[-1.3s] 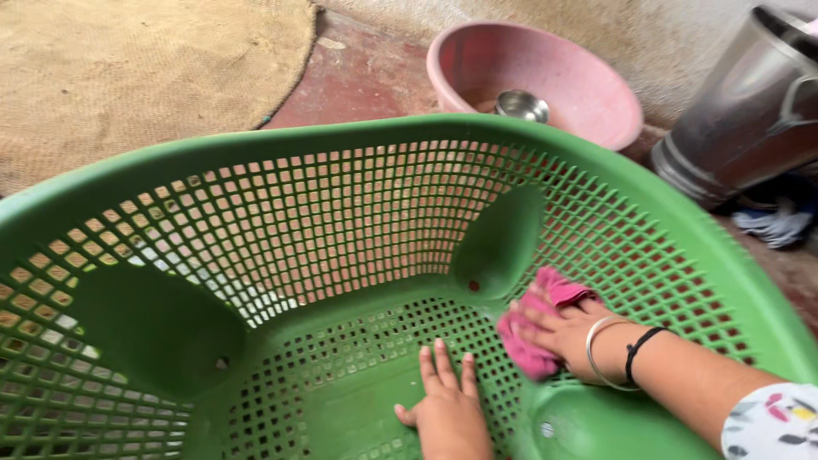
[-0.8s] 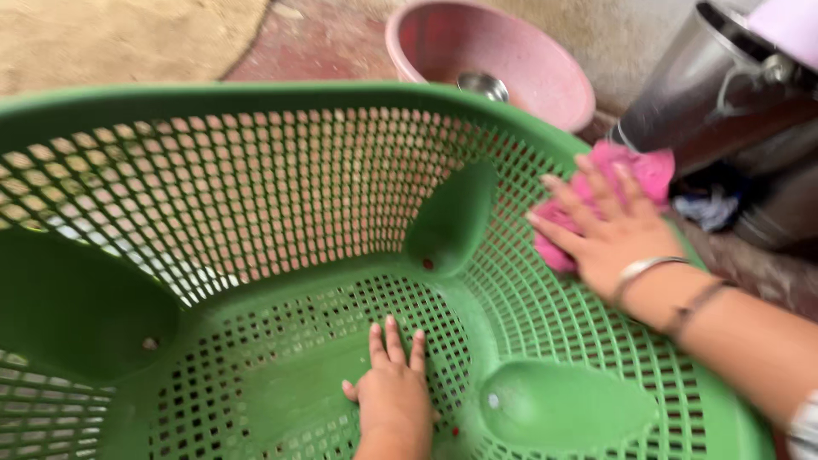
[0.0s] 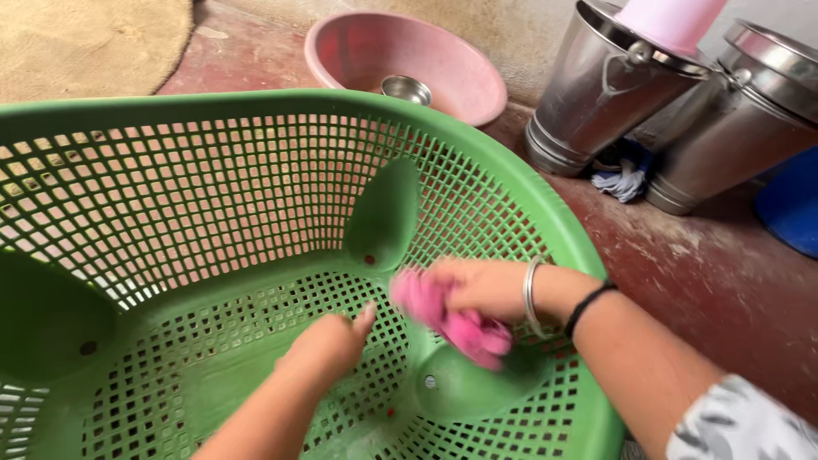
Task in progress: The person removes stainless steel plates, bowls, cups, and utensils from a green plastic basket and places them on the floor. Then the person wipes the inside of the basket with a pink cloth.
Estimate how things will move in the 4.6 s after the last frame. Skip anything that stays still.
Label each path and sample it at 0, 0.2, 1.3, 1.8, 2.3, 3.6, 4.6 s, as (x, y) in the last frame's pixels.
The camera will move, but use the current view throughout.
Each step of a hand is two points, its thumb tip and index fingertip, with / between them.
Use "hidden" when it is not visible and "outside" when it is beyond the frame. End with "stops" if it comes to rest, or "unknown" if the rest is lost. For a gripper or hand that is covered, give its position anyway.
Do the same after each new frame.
green plastic basket: (275, 307) (275, 307) (323, 276) (313, 289) (290, 294) (250, 314) (258, 290)
pink cloth: (450, 317) (395, 258) (507, 283) (458, 316) (578, 397) (485, 458) outside
left hand: (380, 325)/(363, 319) (407, 234)/(423, 252) (566, 307)/(561, 288) (494, 309)/(459, 282) outside/(628, 397) outside outside
right hand: (440, 313)/(430, 307) (432, 272)/(418, 252) (620, 150)/(526, 179) (552, 182)/(531, 191) (551, 214)/(551, 208) (602, 302)/(593, 283) (566, 348)/(639, 318)

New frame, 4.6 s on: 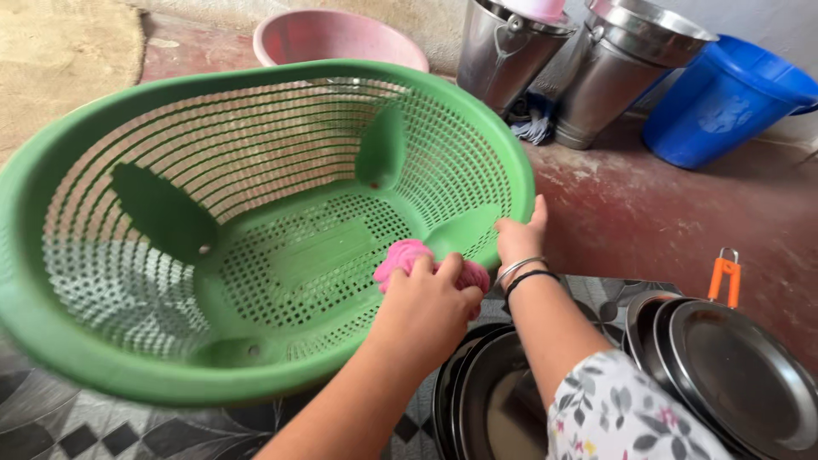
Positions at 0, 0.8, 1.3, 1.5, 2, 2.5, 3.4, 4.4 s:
green plastic basket: (288, 230) (305, 228) (294, 231) (303, 227) (302, 238) (280, 255) (305, 248) (288, 288)
pink cloth: (428, 270) (145, 381) (382, 319) (409, 282) (400, 270) (243, 386) (363, 284) (361, 258)
left hand: (463, 320)/(465, 310) outside/(148, 457) (388, 330)/(388, 323) (455, 287)/(448, 266) (427, 290)/(436, 264) (307, 362)/(312, 364) (350, 320)/(378, 318) (389, 303)/(397, 279)
right hand: (500, 224)/(540, 198) (494, 241)/(536, 212) (500, 233)/(535, 203) (498, 231)/(528, 198) (495, 224)/(521, 189) (481, 223)/(510, 187) (484, 225)/(507, 185) (509, 255)/(504, 265)

